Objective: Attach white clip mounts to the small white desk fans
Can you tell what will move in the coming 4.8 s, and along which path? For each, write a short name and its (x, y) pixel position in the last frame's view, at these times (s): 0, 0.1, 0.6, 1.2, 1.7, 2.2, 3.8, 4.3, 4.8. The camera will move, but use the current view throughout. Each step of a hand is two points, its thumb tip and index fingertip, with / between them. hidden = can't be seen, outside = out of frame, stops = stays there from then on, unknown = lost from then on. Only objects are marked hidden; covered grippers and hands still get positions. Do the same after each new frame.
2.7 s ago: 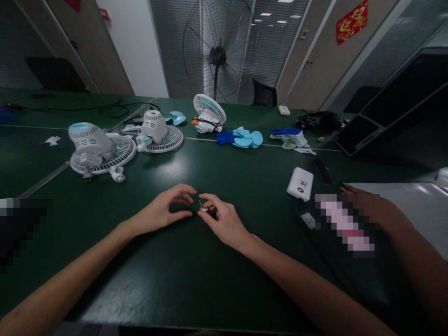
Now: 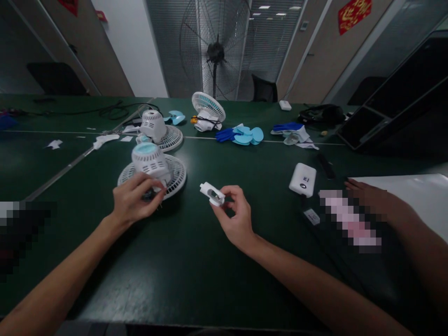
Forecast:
small white desk fan with light blue cap: (151, 169) (174, 175) (207, 179) stops
white plastic clip mount: (212, 194) (213, 196) (200, 204) (173, 206) (180, 207) (191, 211) stops
screw with white knob: hidden hidden hidden (212, 201) (207, 207) (210, 206) (204, 206) stops
left hand: (163, 191)/(160, 188) (177, 206)/(179, 201) (192, 223)/(193, 202) (179, 211)/(181, 199) (189, 207)/(177, 205) (192, 221)/(191, 204) (180, 229)/(185, 210) unknown
right hand: (214, 204)/(220, 195) (216, 208)/(221, 198) (209, 216)/(211, 202) (209, 205)/(209, 196) (203, 211)/(199, 205) (208, 211)/(206, 199) (204, 212)/(199, 204) (203, 214)/(199, 203) (211, 212)/(200, 206)

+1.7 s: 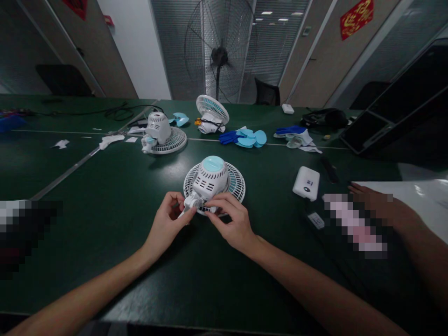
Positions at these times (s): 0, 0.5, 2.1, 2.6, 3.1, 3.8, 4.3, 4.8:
white plastic clip mount: (188, 208) (199, 213) stops
left hand: (195, 209)/(183, 206) (198, 222)/(196, 206) (186, 230)/(192, 211) unknown
right hand: (209, 213)/(205, 206) (214, 213)/(212, 201) (209, 214)/(205, 205) (209, 215)/(205, 204) (216, 214)/(206, 208) stops

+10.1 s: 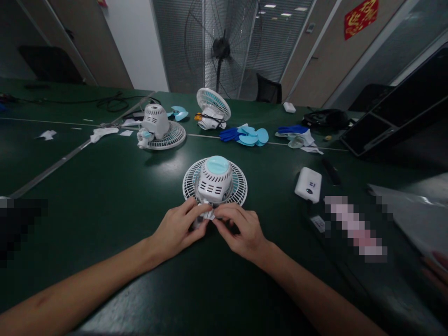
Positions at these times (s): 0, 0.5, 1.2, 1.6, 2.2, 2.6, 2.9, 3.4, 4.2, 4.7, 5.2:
right hand: (218, 222)/(215, 217) (214, 212)/(218, 208) (219, 223)/(212, 217) (216, 219)/(215, 217) (221, 225)/(209, 221) (214, 215)/(216, 210) (220, 223)/(213, 217) (217, 221)/(213, 216) (219, 221)/(211, 217) (213, 213)/(214, 211) (221, 223)/(211, 218)

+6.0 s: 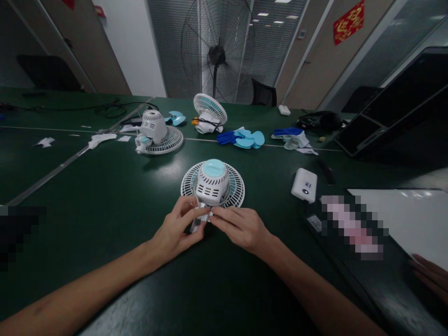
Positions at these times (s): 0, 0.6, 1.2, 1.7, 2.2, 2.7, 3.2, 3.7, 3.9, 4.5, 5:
right hand: (220, 223)/(208, 220) (210, 216)/(212, 213) (211, 216)/(211, 215) (218, 224)/(210, 221) (216, 224)/(210, 218) (212, 217)/(212, 213) (211, 215)/(209, 213) (212, 220)/(209, 218) (212, 216)/(211, 212) (211, 215)/(211, 215) (213, 222)/(210, 219)

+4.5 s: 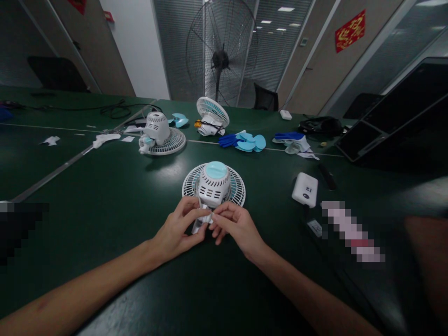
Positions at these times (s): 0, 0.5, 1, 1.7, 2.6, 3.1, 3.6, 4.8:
right hand: (212, 217)/(212, 217) (215, 223)/(211, 221) (220, 227)/(211, 222) (220, 227)/(210, 221) (216, 223)/(212, 220) (215, 227)/(211, 218) (212, 215)/(217, 227) (209, 232)/(206, 234)

